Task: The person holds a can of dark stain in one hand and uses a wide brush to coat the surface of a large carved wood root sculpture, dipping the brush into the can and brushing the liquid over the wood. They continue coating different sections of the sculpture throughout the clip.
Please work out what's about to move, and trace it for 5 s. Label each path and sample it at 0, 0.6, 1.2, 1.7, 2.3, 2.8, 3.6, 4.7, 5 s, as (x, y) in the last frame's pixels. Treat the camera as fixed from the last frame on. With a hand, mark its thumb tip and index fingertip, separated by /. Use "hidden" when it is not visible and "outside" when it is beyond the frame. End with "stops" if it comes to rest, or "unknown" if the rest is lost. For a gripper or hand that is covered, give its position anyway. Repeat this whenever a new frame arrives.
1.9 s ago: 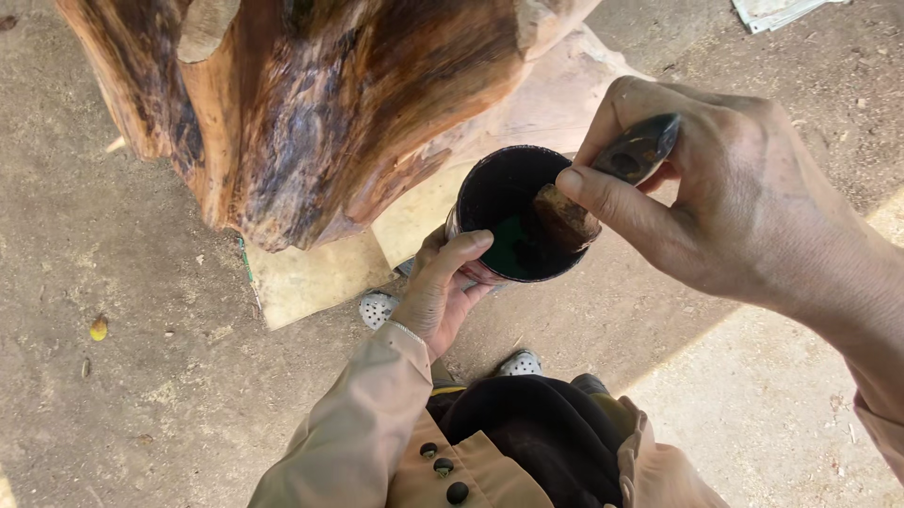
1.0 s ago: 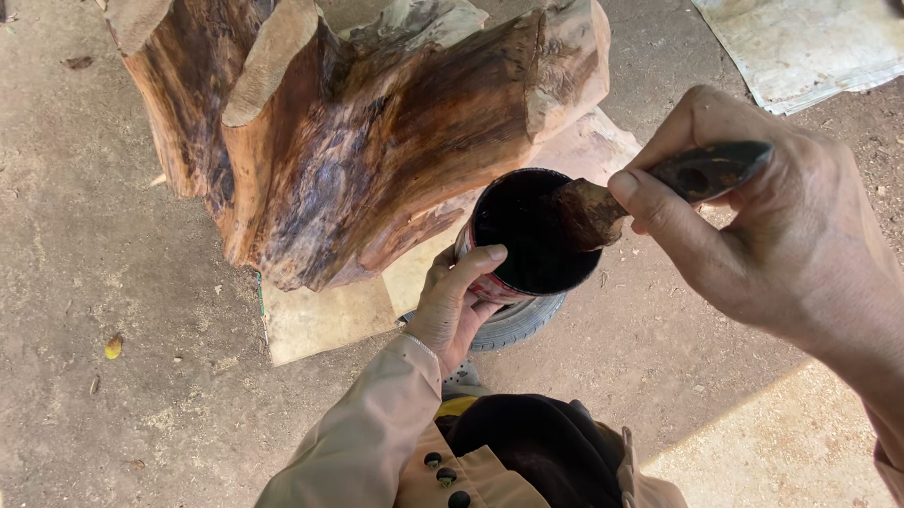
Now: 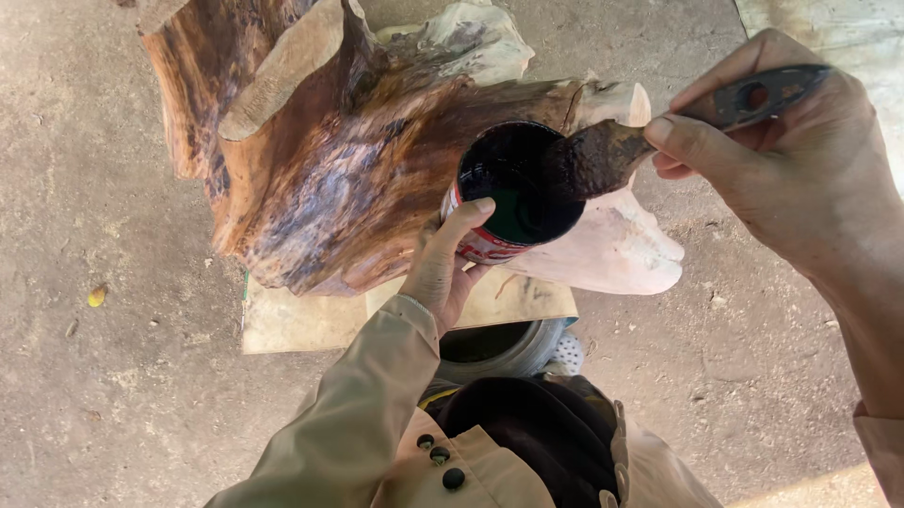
red-labeled can of dark stain: (517, 189) (595, 138) (562, 153) (591, 167) (595, 124) (554, 128) (549, 152) stops
wide dark-handled paintbrush: (671, 133) (740, 52) (638, 110) (693, 104) outside (668, 42) (620, 44) (566, 50) (575, 14)
left hand: (480, 207)/(491, 199) (581, 156)/(549, 159) (540, 178)/(512, 172) (573, 190)/(544, 179) (597, 138)/(543, 168) (562, 148)/(531, 159) (553, 180)/(519, 187) (559, 187)/(515, 201) (563, 186)/(514, 202)
right hand: (667, 119)/(688, 117) (723, 50)/(747, 46) (627, 138)/(628, 117) (680, 121)/(684, 107) outside (661, 33)/(667, 32) (609, 34)/(621, 34) (558, 40)/(563, 30) outside

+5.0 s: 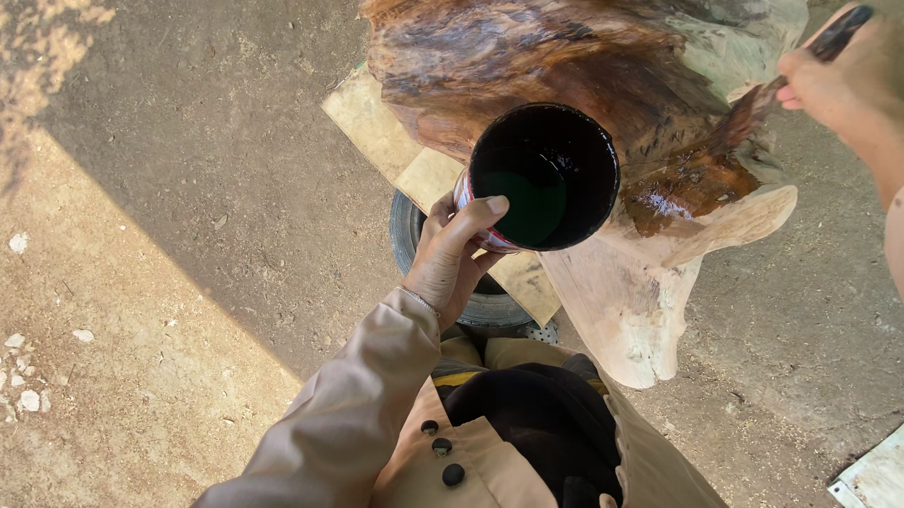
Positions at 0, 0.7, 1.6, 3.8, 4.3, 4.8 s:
red-labeled can of dark stain: (541, 178) (593, 178) (656, 177) (689, 163) (636, 175) (551, 199)
wide dark-handled paintbrush: (784, 80) (849, 123) outside (809, 60) (815, 82) (700, 189)
left hand: (493, 204)/(491, 187) (542, 201)/(539, 188) (611, 197)/(573, 179) (650, 181)/(593, 173) (599, 196)/(566, 182) (499, 225)/(505, 205)
right hand: (799, 36)/(804, 45) (845, 79)/(846, 86) (879, 67)/(879, 74) (797, 14)/(801, 26) (794, 41)/(797, 49) (699, 167)/(716, 174)

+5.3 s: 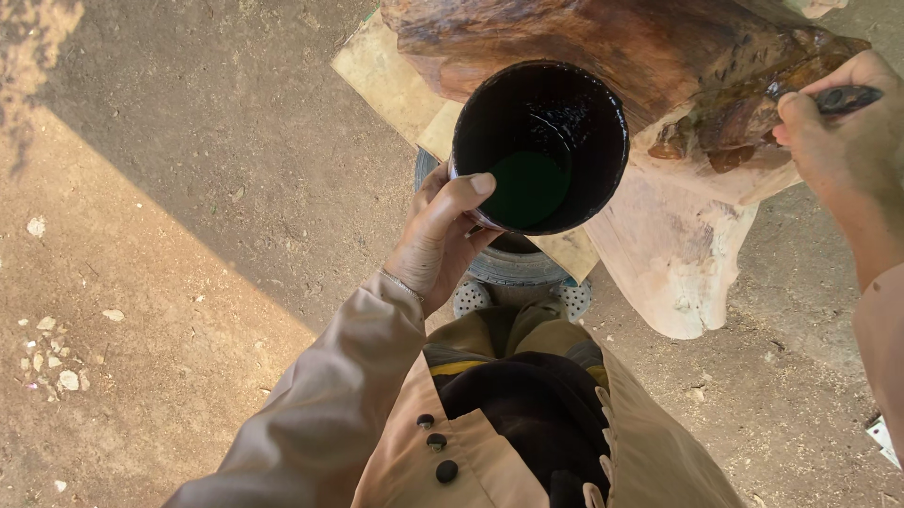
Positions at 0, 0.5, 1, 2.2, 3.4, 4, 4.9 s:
red-labeled can of dark stain: (540, 148) (485, 175) (460, 174) (474, 165) (519, 144) (547, 164) (526, 182)
wide dark-handled paintbrush: (798, 110) (670, 83) (650, 63) hidden (767, 114) (756, 183) (740, 180)
left hand: (479, 175)/(493, 157) (418, 209)/(441, 183) (394, 208)/(416, 180) (414, 197)/(432, 174) (450, 176)/(462, 151) (477, 194)/(488, 164) (449, 209)/(466, 180)
right hand: (785, 96)/(799, 102) (674, 53)/(683, 69) (617, 25)/(638, 25) unknown

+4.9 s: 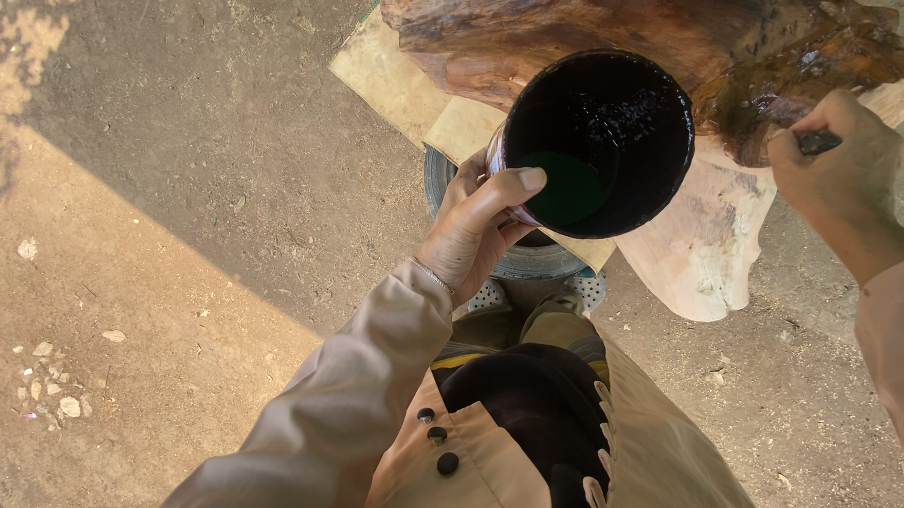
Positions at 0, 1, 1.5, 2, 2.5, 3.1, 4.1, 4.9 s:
red-labeled can of dark stain: (595, 145) (663, 77) (704, 49) (721, 48) (689, 54) (541, 51) (483, 70) (550, 88)
wide dark-handled paintbrush: (788, 143) outside outside outside outside (672, 24) (722, 185) (760, 223)
left hand: (526, 173)/(516, 153) (609, 109)/(563, 108) (656, 81)/(602, 84) (680, 85)/(622, 86) (643, 90)/(594, 92) (483, 77)/(483, 82) (408, 86)/(440, 91) (468, 82)/(490, 87)
right hand: (787, 127)/(802, 144) outside outside outside outside (654, 29)/(672, 24) (727, 175)/(731, 174) (787, 232)/(766, 219)

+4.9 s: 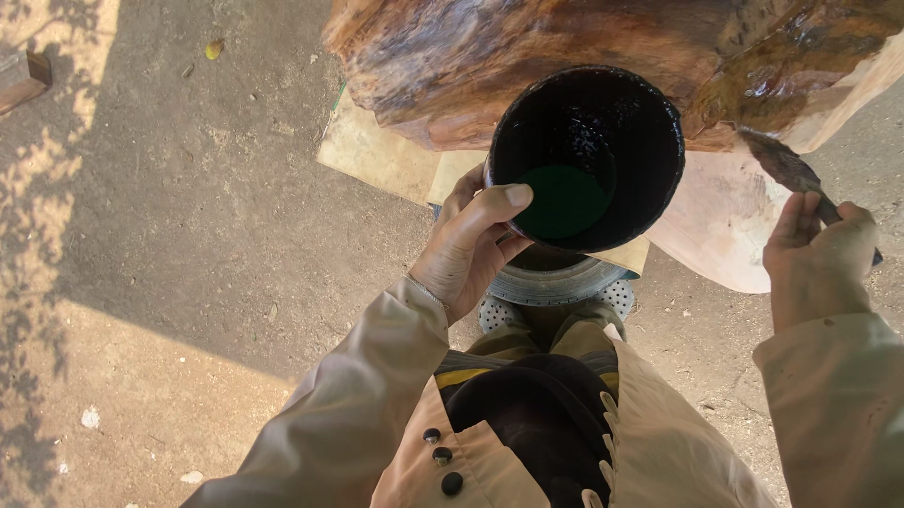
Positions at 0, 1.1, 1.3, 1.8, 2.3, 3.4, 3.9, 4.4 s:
red-labeled can of dark stain: (585, 159) (599, 169) (606, 171) (614, 171) (634, 177) (800, 118) outside outside
wide dark-handled paintbrush: (811, 190) (728, 190) (796, 216) (793, 211) (785, 186) outside outside outside
left hand: (513, 190)/(513, 166) (529, 191)/(523, 166) (532, 194)/(528, 165) (541, 193)/(535, 164) (554, 195)/(552, 166) (740, 139)/(681, 122) outside/(835, 67) outside
right hand: (845, 192)/(816, 185) (762, 201)/(749, 196) (815, 217)/(796, 209) (812, 216)/(799, 215) (812, 181)/(826, 187) outside outside outside

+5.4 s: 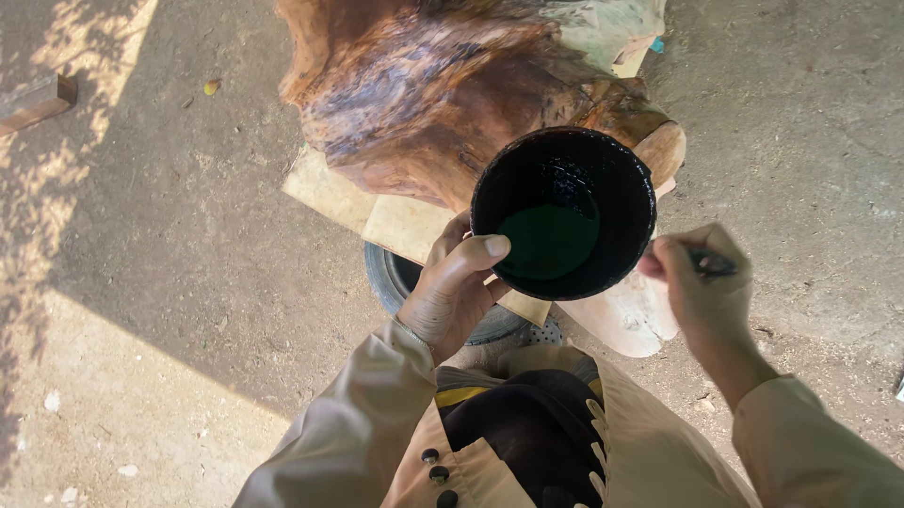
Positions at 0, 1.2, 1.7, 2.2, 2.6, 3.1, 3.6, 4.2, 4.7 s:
red-labeled can of dark stain: (562, 213) (425, 346) (394, 354) (380, 368) (372, 371) (364, 360) (360, 364) (358, 359) (354, 356)
wide dark-handled paintbrush: (685, 260) (577, 233) (577, 267) (572, 259) (519, 258) (513, 254) (573, 252) (508, 279) (493, 243)
left hand: (493, 243)/(499, 210) (353, 403)/(387, 332) (323, 415)/(361, 341) (309, 429)/(351, 349) (299, 434)/(342, 361) (296, 423)/(332, 356) (292, 427)/(335, 354) (288, 423)/(331, 350) (290, 418)/(330, 349)
right hand: (669, 234)/(671, 241) (570, 228)/(584, 236) (576, 278)/(583, 276) (576, 280)/(578, 274) (515, 268)/(529, 267) (512, 263)/(516, 260) (573, 266)/(573, 258) (502, 284)/(510, 281) (496, 281)/(497, 269)

